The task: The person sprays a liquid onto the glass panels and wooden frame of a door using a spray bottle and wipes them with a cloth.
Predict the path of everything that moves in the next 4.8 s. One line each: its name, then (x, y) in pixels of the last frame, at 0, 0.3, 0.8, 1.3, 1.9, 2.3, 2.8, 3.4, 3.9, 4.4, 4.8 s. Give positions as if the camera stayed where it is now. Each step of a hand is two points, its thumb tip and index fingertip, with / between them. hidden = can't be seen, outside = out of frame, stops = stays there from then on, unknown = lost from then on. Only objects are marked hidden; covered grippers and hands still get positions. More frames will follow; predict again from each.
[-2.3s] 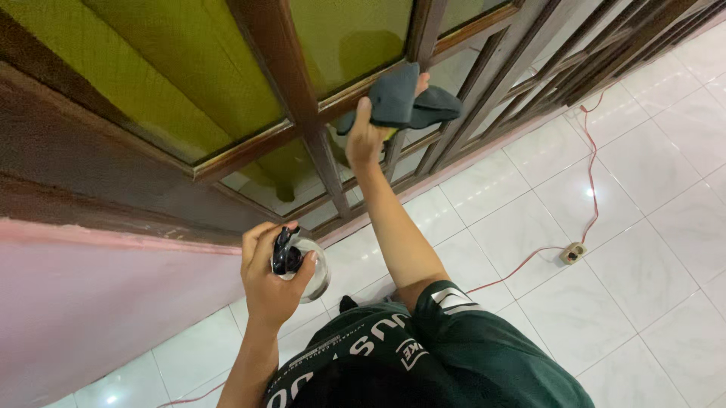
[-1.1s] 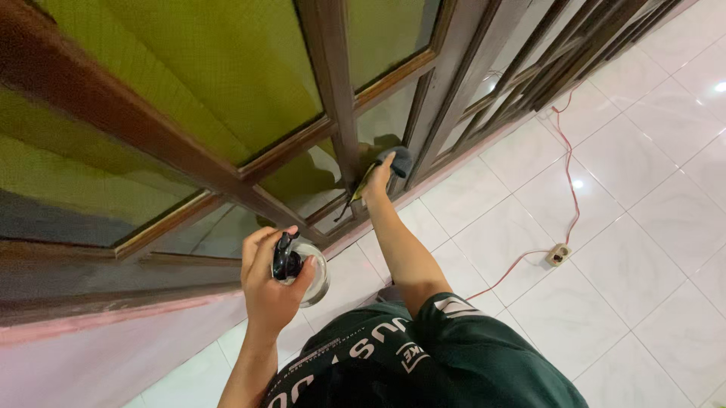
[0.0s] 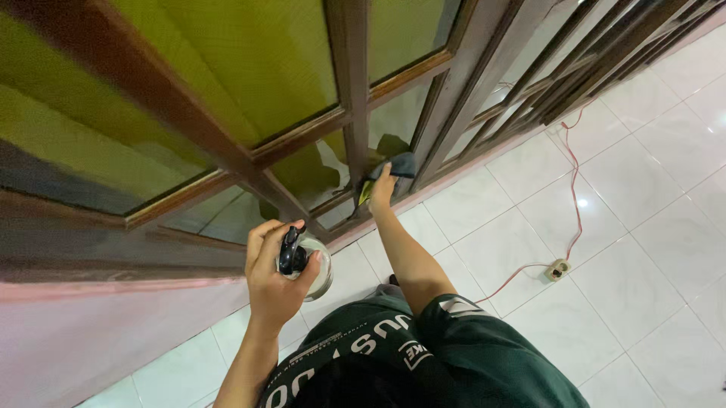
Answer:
clear spray bottle with black trigger: (303, 263) (305, 260) (300, 266) (298, 268) (292, 271) (286, 279) (284, 277) (266, 290) (246, 296) stops
dark gray and yellow cloth: (392, 171) (392, 109) (380, 148) (341, 151) (348, 131) (372, 167) (358, 129) (294, 185) (292, 193) (303, 198) (310, 201)
left hand: (318, 254)/(299, 226) (319, 254)/(299, 227) (316, 260)/(296, 234) (311, 263)/(290, 238) (305, 264)/(285, 239) (301, 270)/(278, 244) (298, 271)/(274, 245) (281, 278)/(252, 256) (260, 285)/(229, 265) (261, 283)/(231, 267) (259, 278)/(226, 263)
right hand: (390, 158)/(390, 159) (380, 120)/(386, 114) (363, 148)/(382, 139) (310, 172)/(311, 163) (321, 153)/(330, 139) (354, 161)/(363, 163) (331, 146)/(336, 131) (280, 207)/(267, 186) (264, 207)/(250, 195) unknown

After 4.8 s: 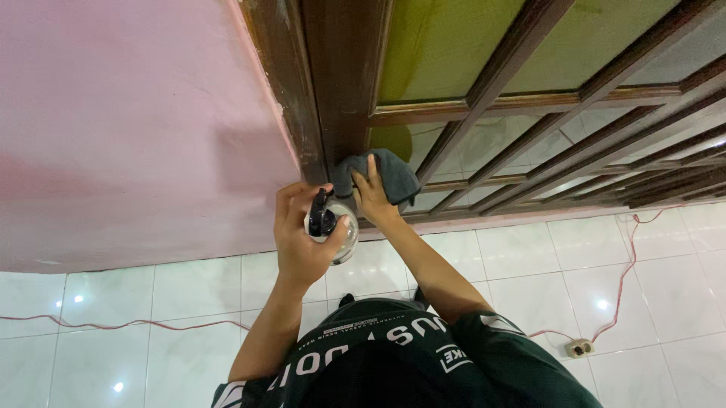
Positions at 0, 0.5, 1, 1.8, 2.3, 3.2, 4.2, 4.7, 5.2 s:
clear spray bottle with black trigger: (330, 227) (332, 219) (329, 191) (333, 199) (340, 235) (370, 219) (337, 211) (321, 219) (319, 217)
dark gray and yellow cloth: (380, 177) (382, 175) (390, 178) (391, 183) (418, 203) (455, 220) (429, 226) (412, 199) (396, 175)
left hand: (345, 220)/(327, 193) (345, 210)/(326, 184) (346, 177)/(321, 144) (347, 189)/(328, 155) (348, 227)/(334, 214) (378, 216)/(370, 194) (348, 203)/(336, 182) (334, 213)/(327, 179) (334, 214)/(330, 181)
right hand: (355, 188)/(354, 171) (354, 193)/(353, 169) (355, 194)/(353, 169) (361, 198)/(361, 175) (404, 210)/(414, 191) (436, 225)/(448, 214) (402, 223)/(434, 205) (383, 59)/(427, 17) (370, 169)/(382, 160)

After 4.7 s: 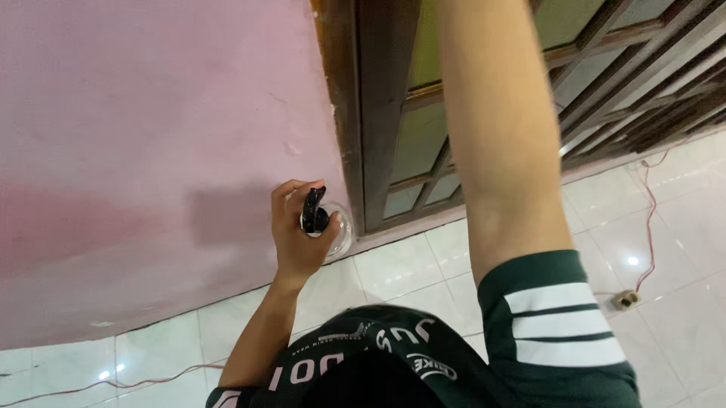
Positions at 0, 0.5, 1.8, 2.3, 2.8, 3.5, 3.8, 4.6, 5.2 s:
clear spray bottle with black trigger: (324, 224) (323, 223) (329, 228) (334, 227) (353, 220) (365, 218) stops
dark gray and yellow cloth: (414, 187) (394, 167) (435, 103) (424, 123) (417, 134) (421, 142) (420, 165) (429, 162) (430, 114)
left hand: (336, 216)/(321, 184) (336, 217)/(326, 186) (345, 226)/(337, 191) (348, 226)/(338, 191) (363, 218)/(355, 185) (373, 218)/(371, 184) stops
right hand: (351, 54)/(384, 2) (366, 166)/(376, 155) (400, 101)/(442, 68) (424, 25)/outside (391, 148)/(395, 129) (402, 144)/(409, 136) (416, 152)/(416, 153) (425, 160)/(428, 163) (394, 134)/(416, 115)

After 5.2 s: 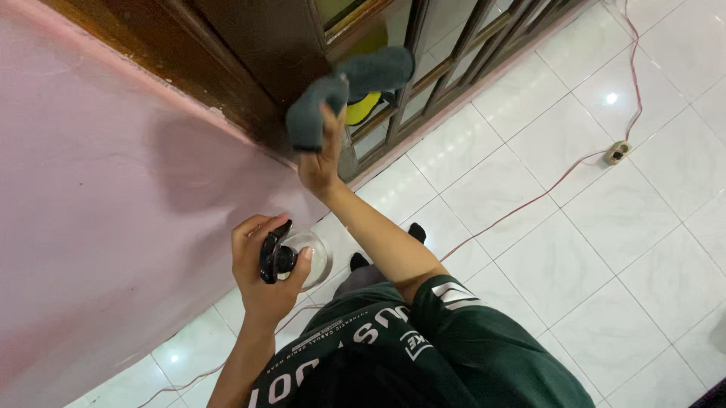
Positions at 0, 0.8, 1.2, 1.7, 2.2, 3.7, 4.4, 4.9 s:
clear spray bottle with black trigger: (294, 258) (292, 259) (305, 256) (310, 254) (309, 256) (309, 246) (313, 252) (304, 262)
dark gray and yellow cloth: (340, 94) (400, 41) (408, 81) (376, 41) (380, 128) (478, 4) (412, 99) (422, 75)
left hand: (307, 251)/(286, 220) (304, 250)/(282, 221) (316, 248)/(297, 218) (323, 248)/(304, 215) (321, 247)/(301, 215) (323, 241)/(302, 210) (328, 244)/(309, 213) (319, 254)/(298, 224)
right hand: (309, 132)/(325, 101) (364, 63)/(369, 51) (381, 92)/(390, 80) (352, 61)/(371, 51) (369, 112)/(368, 113) (432, 20)/(440, 4) (411, 84)/(402, 86) (389, 90)/(391, 91)

